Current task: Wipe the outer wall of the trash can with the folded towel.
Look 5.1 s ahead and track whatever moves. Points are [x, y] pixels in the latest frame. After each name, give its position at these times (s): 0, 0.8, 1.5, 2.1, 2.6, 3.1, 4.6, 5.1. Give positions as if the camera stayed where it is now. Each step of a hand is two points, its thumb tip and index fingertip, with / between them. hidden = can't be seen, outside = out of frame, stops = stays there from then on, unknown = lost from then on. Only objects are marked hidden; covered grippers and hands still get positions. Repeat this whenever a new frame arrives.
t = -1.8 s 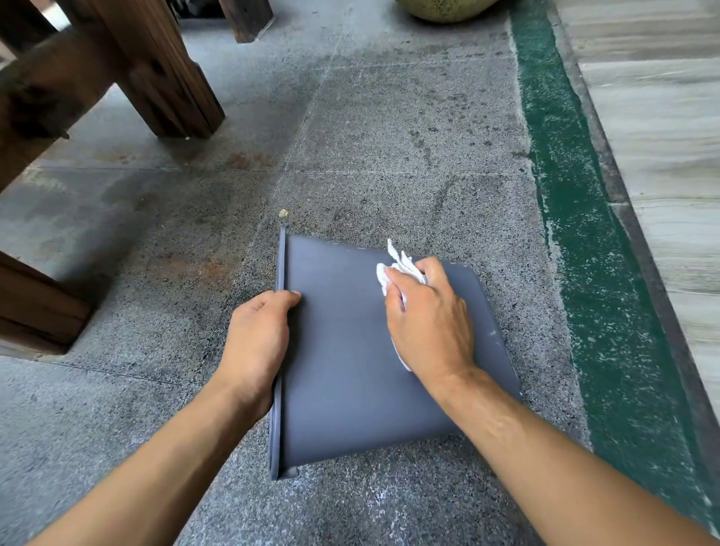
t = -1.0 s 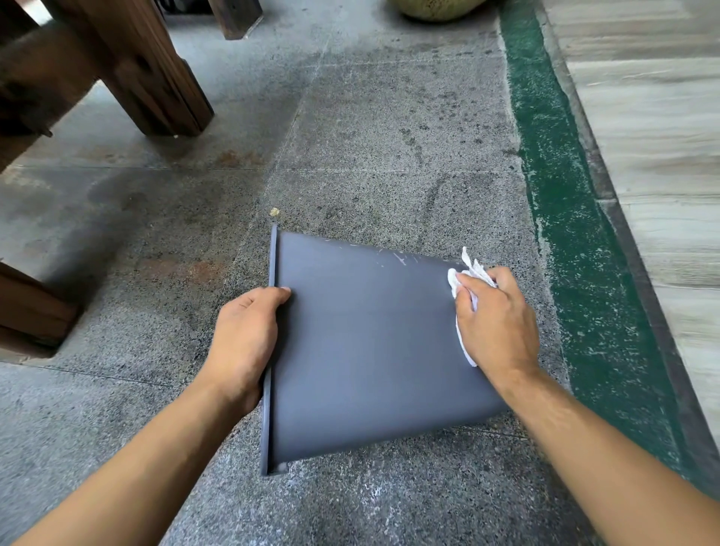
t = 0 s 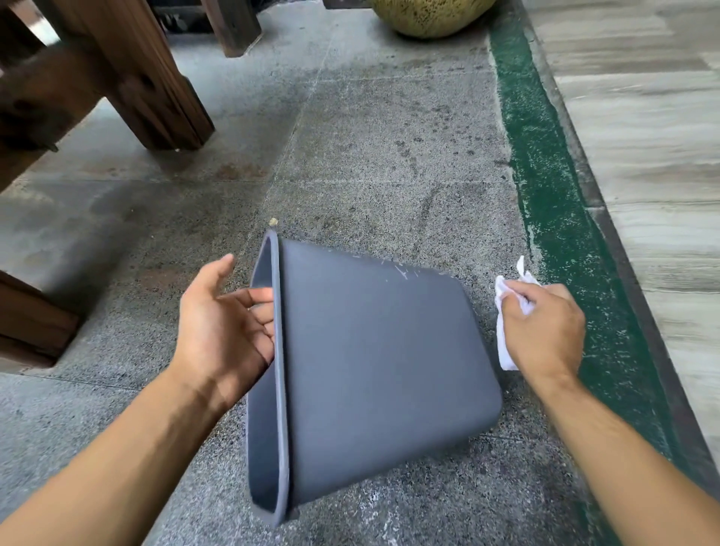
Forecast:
gray plastic trash can: [371, 366] [362, 373] [415, 306] [410, 294] [358, 330] [367, 320] [379, 332] [428, 324]
small white towel: [510, 310] [472, 281] [316, 242] [320, 242] [359, 235] [426, 222] [478, 235] [316, 267]
left hand: [237, 256]/[290, 290] [272, 259]/[300, 270] [294, 274]/[317, 272] [296, 284]/[309, 293] [282, 311]/[269, 302] [276, 319]/[260, 307] [279, 302]/[302, 295] [299, 287]/[306, 298]
right hand: [512, 292]/[507, 280] [470, 258]/[467, 242] [309, 259]/[300, 235] [314, 251]/[310, 247] [360, 243]/[354, 244] [421, 230]/[419, 228] [464, 207]/[461, 197] [306, 285]/[301, 273]

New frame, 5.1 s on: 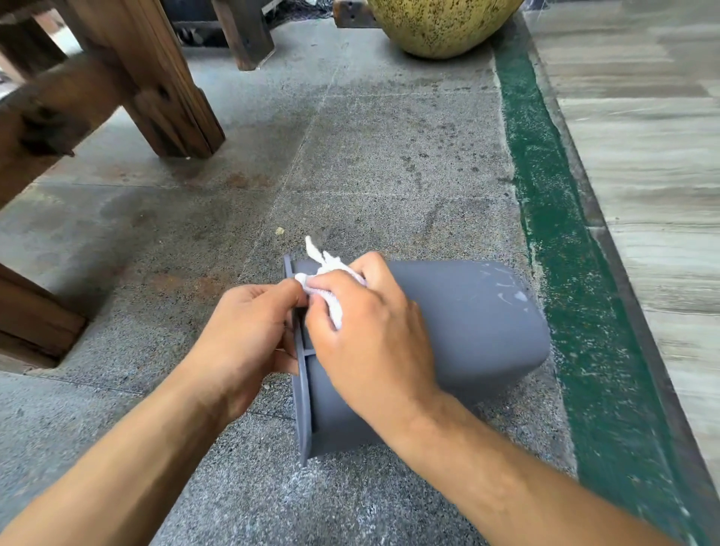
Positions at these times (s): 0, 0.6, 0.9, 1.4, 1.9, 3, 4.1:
gray plastic trash can: [433, 338] [432, 334] [402, 347] [384, 348] [386, 352] [387, 360] [424, 356]
small white towel: [326, 279] [328, 284] [355, 281] [399, 279] [459, 277] [548, 326] [329, 273]
left hand: [308, 298]/[315, 308] [301, 311]/[301, 319] [295, 327]/[291, 325] [289, 339]/[281, 336] [287, 339]/[280, 337] [271, 332]/[294, 321] [325, 342]/[344, 333]
right hand: [316, 296]/[311, 284] [324, 303]/[330, 300] [352, 297]/[355, 294] [397, 288]/[399, 280] [455, 281]/[455, 276] [548, 299]/[542, 298] [322, 283]/[318, 274]

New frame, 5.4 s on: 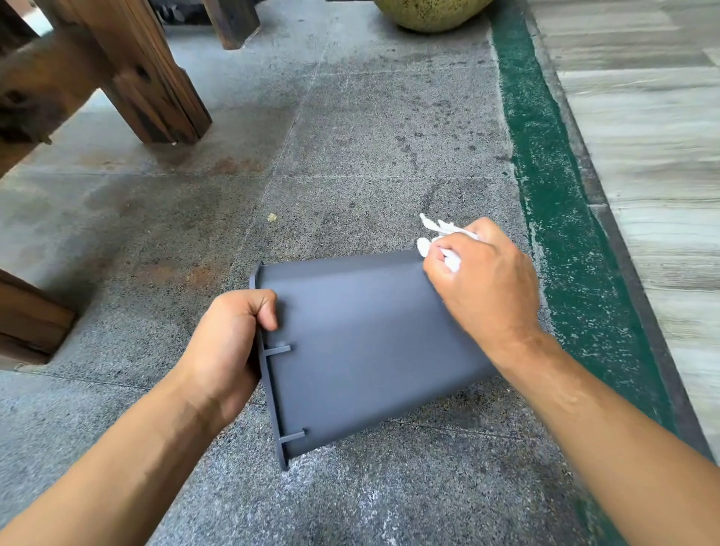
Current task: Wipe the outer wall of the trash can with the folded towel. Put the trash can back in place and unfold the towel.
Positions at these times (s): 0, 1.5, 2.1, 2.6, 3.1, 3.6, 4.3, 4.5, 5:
gray plastic trash can: [371, 343] [344, 344] [351, 342] [356, 349] [343, 334] [340, 344] [344, 268] [298, 274] [231, 297]
small white towel: [443, 245] [480, 272] [504, 277] [487, 286] [507, 320] [498, 328] [515, 286] [454, 313] [353, 352]
left hand: [275, 334]/[291, 312] [235, 325]/[258, 304] [240, 324]/[248, 302] [246, 325]/[252, 300] [250, 253]/[267, 261] [288, 179]/[344, 216] [178, 223]/[238, 249] [110, 204]/[180, 230] [18, 274]/[101, 268]
right hand: [436, 245]/[441, 253] [471, 271]/[466, 260] [489, 268]/[484, 262] [481, 276]/[473, 273] [486, 290]/[465, 285] [399, 244]/[417, 251] [472, 207]/[509, 249] [426, 236]/[455, 278] [328, 267]/[351, 317]

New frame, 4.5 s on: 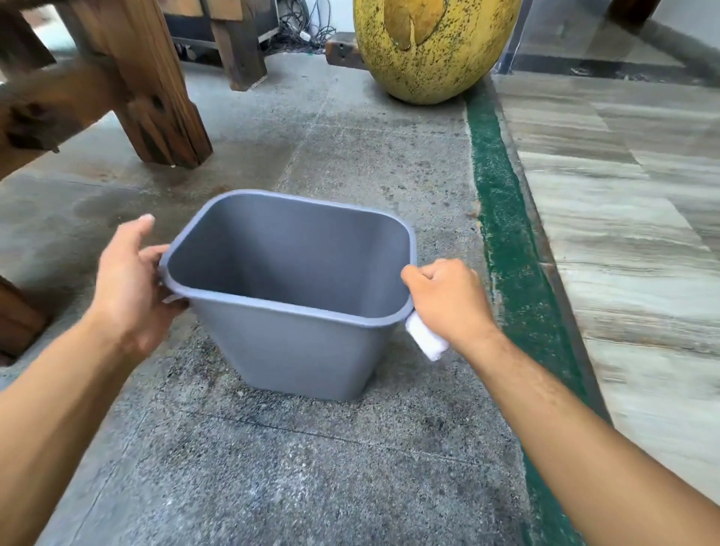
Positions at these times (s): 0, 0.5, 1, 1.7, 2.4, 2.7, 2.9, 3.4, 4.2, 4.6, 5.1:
gray plastic trash can: [292, 295] [226, 311] [211, 307] [213, 294] stops
small white towel: [425, 335] [339, 363] [341, 361] [356, 511] hidden hidden hidden hidden hidden hidden hidden
left hand: [152, 218]/[200, 246] [49, 268]/[116, 272] [46, 344]/[100, 344] [346, 466]/[360, 483] unknown
right hand: [407, 271]/[428, 307] [325, 289]/[341, 332] [324, 302]/[336, 335] [353, 496]/[366, 422] unknown

